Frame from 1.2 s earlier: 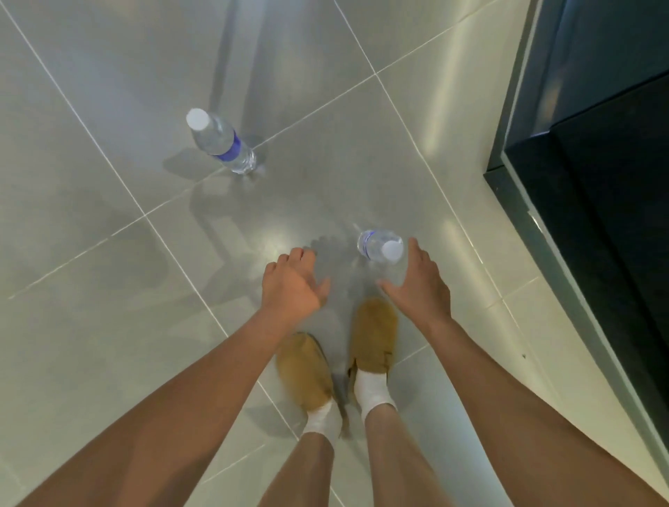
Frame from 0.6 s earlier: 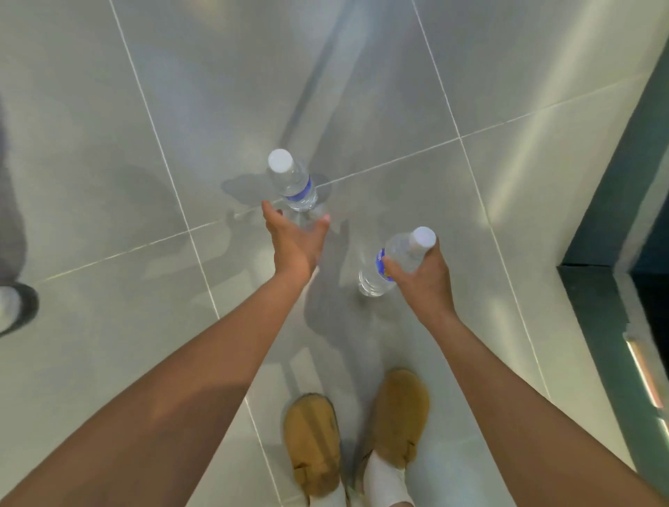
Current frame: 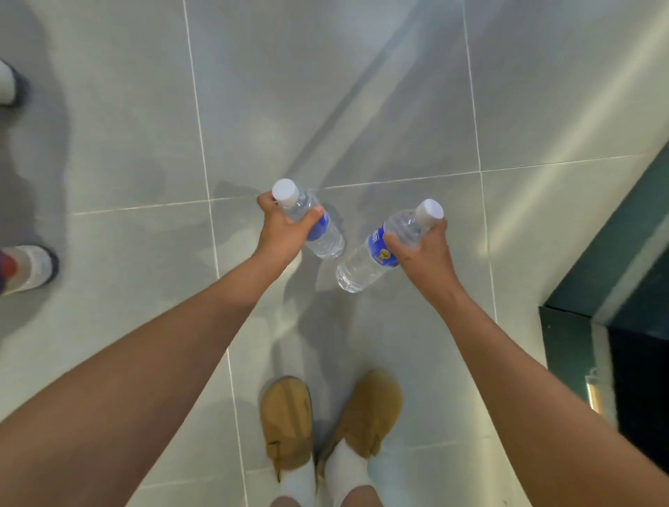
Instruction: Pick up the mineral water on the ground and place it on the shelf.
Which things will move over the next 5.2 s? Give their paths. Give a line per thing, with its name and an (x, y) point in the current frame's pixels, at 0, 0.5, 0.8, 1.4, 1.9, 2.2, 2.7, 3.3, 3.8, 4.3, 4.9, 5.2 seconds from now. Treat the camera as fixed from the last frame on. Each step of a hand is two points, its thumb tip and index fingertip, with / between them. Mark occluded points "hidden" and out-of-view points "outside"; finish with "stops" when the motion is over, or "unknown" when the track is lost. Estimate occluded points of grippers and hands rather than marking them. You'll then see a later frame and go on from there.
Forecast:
clear water bottle with blue label: (311, 222) (198, 467) hidden hidden hidden hidden hidden hidden hidden hidden hidden hidden
clear water bottle with blue label: (384, 249) outside hidden hidden hidden hidden hidden hidden hidden hidden hidden hidden
left hand: (321, 206)/(285, 195) (175, 464)/(104, 428) unknown
right hand: (385, 236)/(410, 221) outside/(383, 453) unknown

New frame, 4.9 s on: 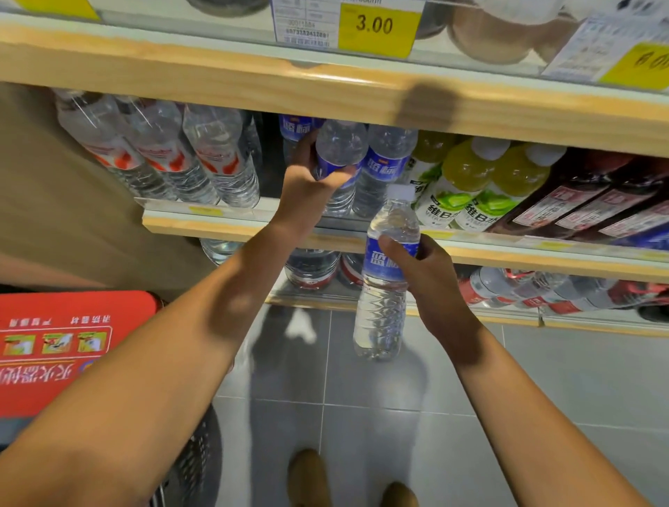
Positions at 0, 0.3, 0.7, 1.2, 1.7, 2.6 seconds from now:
clear water bottle with blue label: (387, 274) (382, 272) (372, 268) (299, 247) (276, 176) (294, 154)
left hand: (351, 168)/(330, 135) (348, 166)/(329, 134) (323, 199)/(317, 180) (304, 272)/(296, 239) (287, 195)/(261, 164) (302, 185)/(275, 148)
right hand: (381, 236)/(390, 229) (377, 237)/(388, 228) (365, 233)/(373, 225) (284, 218)/(294, 210) (301, 226)/(294, 189) (302, 222)/(301, 175)

